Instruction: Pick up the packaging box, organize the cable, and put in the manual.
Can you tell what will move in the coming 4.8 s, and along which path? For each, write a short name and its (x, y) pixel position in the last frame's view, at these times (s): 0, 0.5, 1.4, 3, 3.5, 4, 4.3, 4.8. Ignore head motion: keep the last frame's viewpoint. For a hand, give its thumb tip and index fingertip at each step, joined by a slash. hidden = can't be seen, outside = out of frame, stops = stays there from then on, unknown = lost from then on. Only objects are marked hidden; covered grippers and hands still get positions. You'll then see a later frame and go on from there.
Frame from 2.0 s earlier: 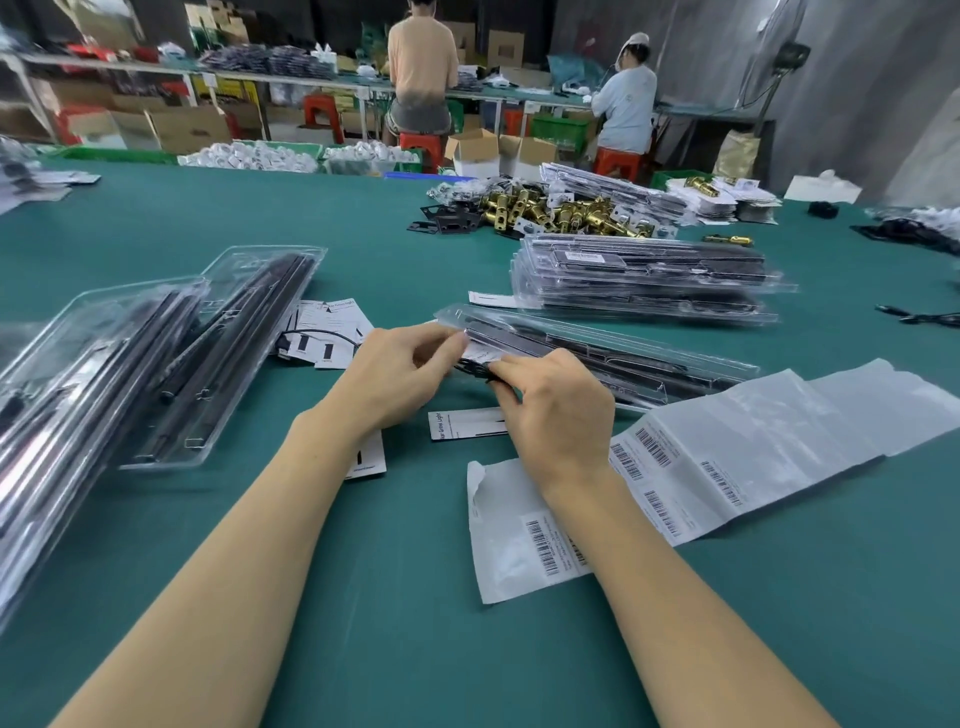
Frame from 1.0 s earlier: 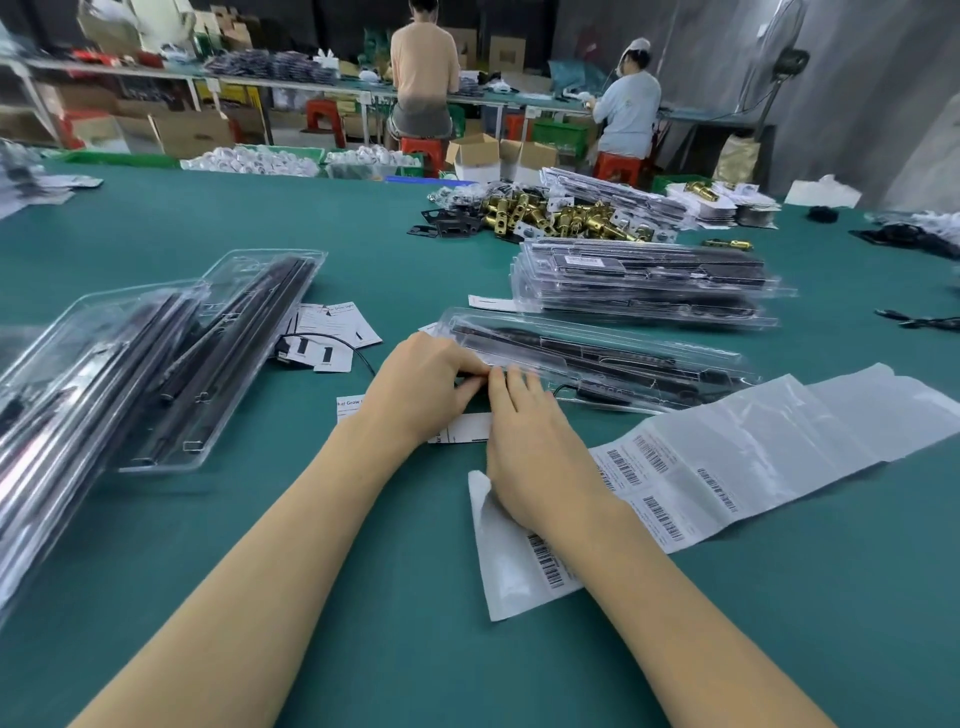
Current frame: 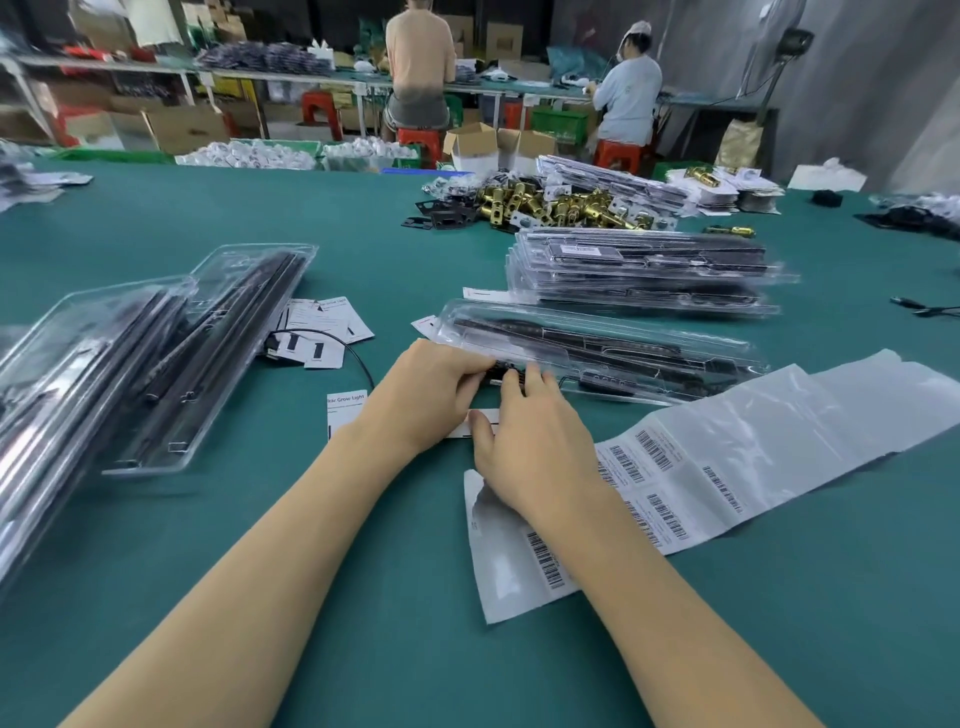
white printed manual card: hidden hidden (408, 378) (408, 378) (407, 370) (407, 362) (413, 286) (503, 341)
left hand: (474, 369)/(485, 379) (464, 363)/(464, 376) (500, 384)/(521, 358) unknown
right hand: (479, 410)/(515, 373) (471, 403)/(527, 361) (519, 391)/(516, 395) (417, 369)/(406, 357) unknown

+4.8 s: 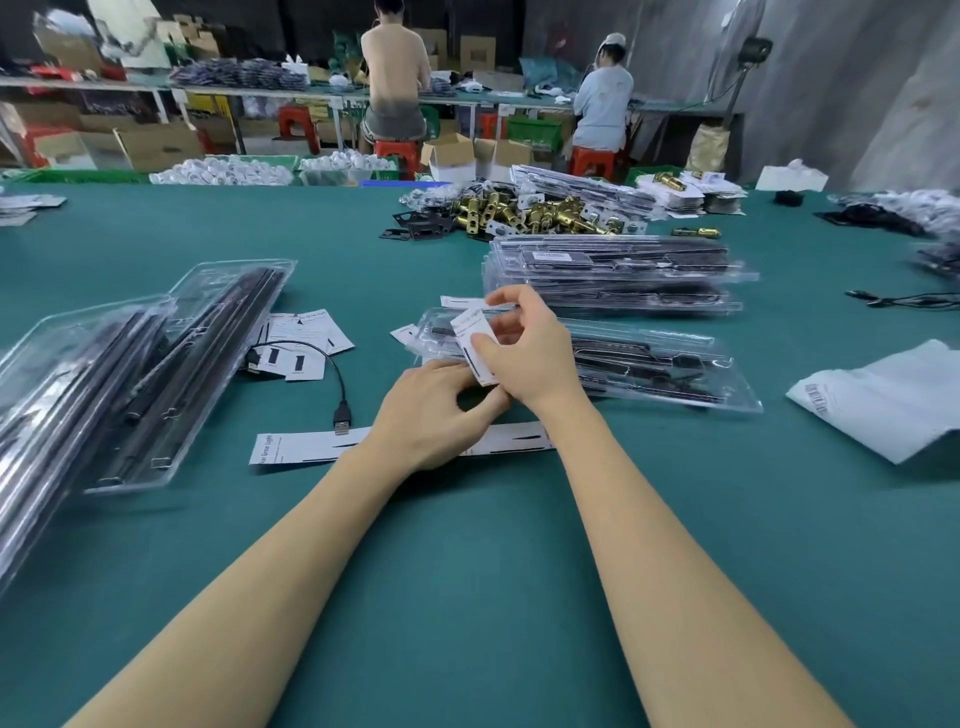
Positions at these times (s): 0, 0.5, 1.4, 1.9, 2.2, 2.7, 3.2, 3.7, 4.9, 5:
white printed manual card: (475, 345) (489, 361) (497, 347) (497, 347) (492, 335) (493, 337) (518, 363) (524, 338) (477, 364) (477, 364)
white barcode label sheet: (885, 401) (885, 401) (919, 397) (807, 400) (630, 453) (521, 484) stops
left hand: (504, 382)/(490, 408) (495, 371)/(460, 413) (473, 368)/(449, 401) (476, 366)/(453, 401) (473, 362)/(467, 392) (478, 367)/(457, 406) (486, 375)/(479, 400) (493, 390)/(496, 355) (485, 389)/(482, 389) (484, 389)/(489, 383)
right hand: (482, 337)/(484, 312) (498, 355)/(485, 349) (745, 393)/(756, 401) (624, 360)/(614, 337) (487, 426)/(504, 427) (449, 422)/(432, 458) (534, 353)/(514, 342) (546, 335)/(545, 334) (514, 374)/(505, 373) (512, 372)/(505, 370)

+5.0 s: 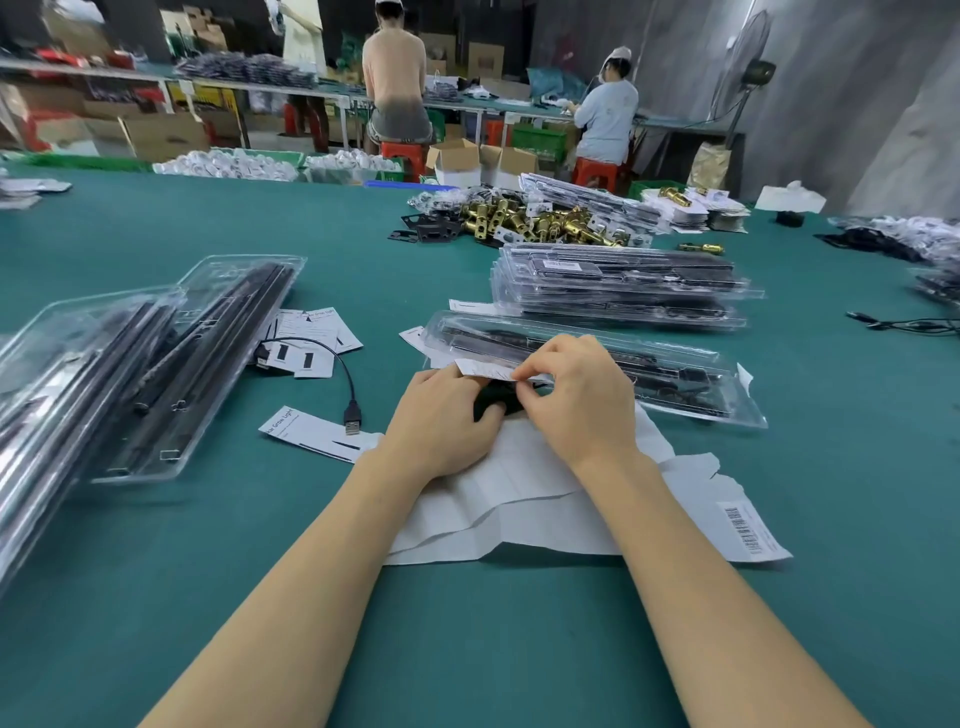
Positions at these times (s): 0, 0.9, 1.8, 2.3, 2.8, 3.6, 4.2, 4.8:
clear plastic clamshell package with black lamp: (618, 369) (618, 369) (610, 369) (610, 367) (613, 366) (593, 342) (591, 342) (591, 361)
left hand: (495, 394)/(499, 388) (487, 366)/(467, 417) (466, 365)/(463, 367) (458, 357)/(438, 366) (462, 360)/(464, 366) (431, 374)/(427, 351) (424, 370)/(425, 352) (429, 375)/(436, 378)
right hand: (524, 378)/(517, 377) (507, 373)/(503, 360) (510, 372)/(506, 365) (523, 377)/(507, 362) (525, 390)/(516, 372) (534, 407)/(545, 408) (509, 394)/(532, 405) (431, 418)/(421, 398)

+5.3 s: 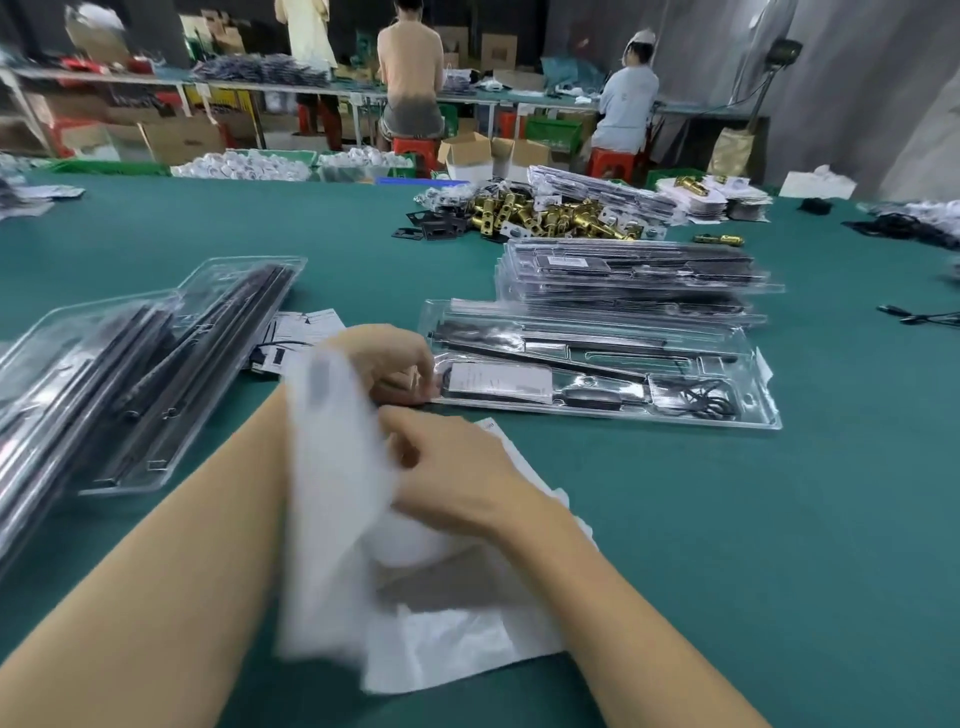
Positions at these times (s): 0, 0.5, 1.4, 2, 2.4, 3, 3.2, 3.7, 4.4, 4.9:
white printed manual card: (499, 381) (501, 379) (480, 383) (488, 376) (489, 372) (482, 368) (476, 364) stops
white barcode label sheet: (398, 548) (382, 631) (433, 518) stops
left hand: (425, 385)/(424, 376) (428, 376)/(426, 376) (421, 377)/(428, 380) (462, 372)/(447, 354) (453, 389)/(453, 383) (486, 404)/(508, 383) (488, 405)/(515, 380) (485, 396)/(497, 383) (413, 351)/(395, 348) (411, 363)/(408, 357)
right hand: (333, 460)/(353, 468) (311, 504)/(334, 497) (508, 386)/(506, 375) (509, 402)/(510, 384) (517, 388)/(516, 378) (518, 377)/(515, 378) (515, 371)/(511, 376) (510, 373)/(507, 377) (491, 392)/(482, 383) (486, 398)/(479, 396)

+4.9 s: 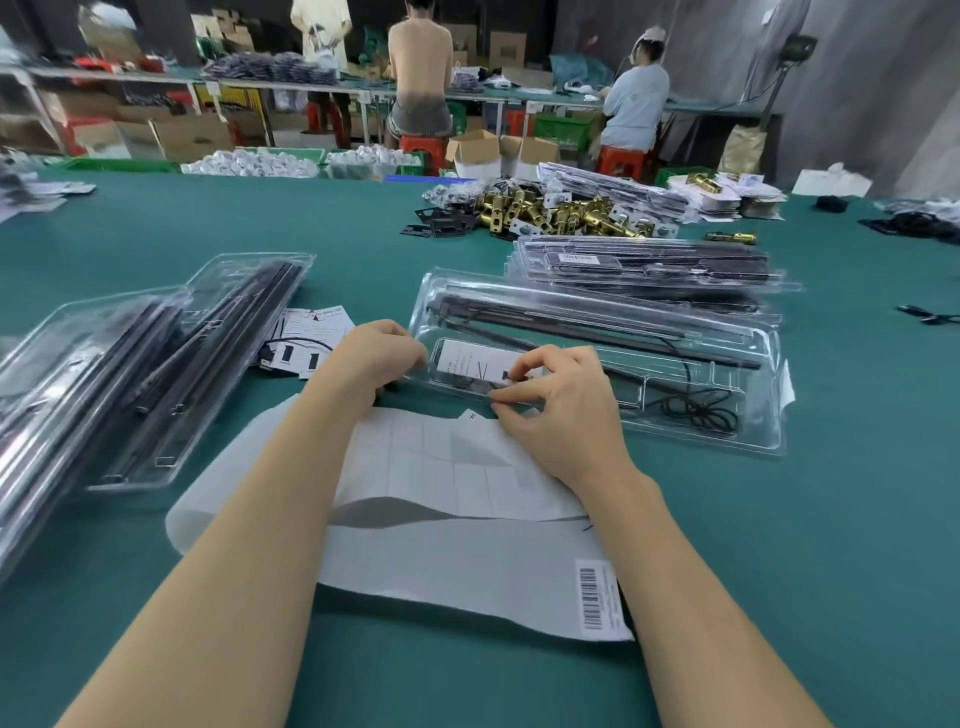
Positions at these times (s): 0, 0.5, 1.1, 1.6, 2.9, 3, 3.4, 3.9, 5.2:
clear plastic clamshell package with black lamp: (600, 360) (599, 359) (606, 356) (604, 357) (530, 360) (532, 361) (533, 357) (521, 353) hidden
left hand: (419, 361)/(416, 355) (416, 363)/(408, 354) (420, 358)/(426, 359) (410, 362)/(431, 352) (465, 348)/(434, 305) (487, 403)/(487, 347) (429, 371)/(443, 345) (406, 368)/(425, 340) unknown
right hand: (496, 396)/(488, 394) (491, 396)/(483, 397) (492, 397)/(486, 396) (491, 404)/(484, 407) (519, 388)/(525, 362) (518, 388)/(521, 356) (542, 386)/(534, 362) (530, 379)/(522, 354) unknown

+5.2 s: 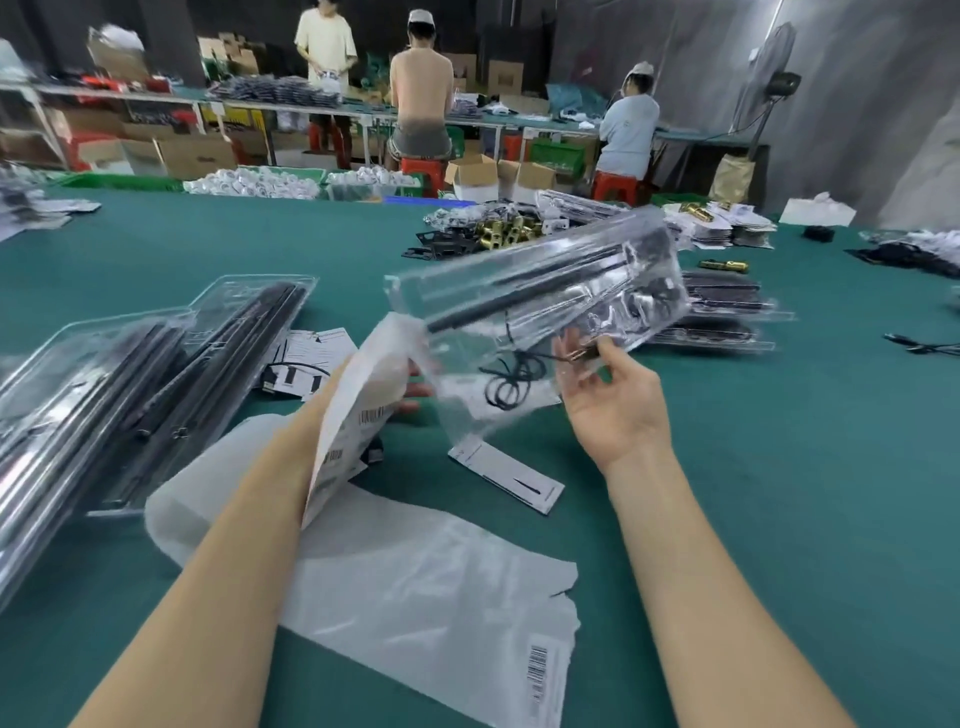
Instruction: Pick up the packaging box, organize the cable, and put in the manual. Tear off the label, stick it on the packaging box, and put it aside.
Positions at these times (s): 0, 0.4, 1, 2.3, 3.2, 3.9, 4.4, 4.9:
clear plastic clamshell package with black lamp: hidden (551, 345) (539, 325) (486, 325) (487, 354) (510, 369) (531, 373) (530, 373)
white printed manual card: hidden hidden hidden (570, 379) (565, 376) (605, 388) hidden hidden

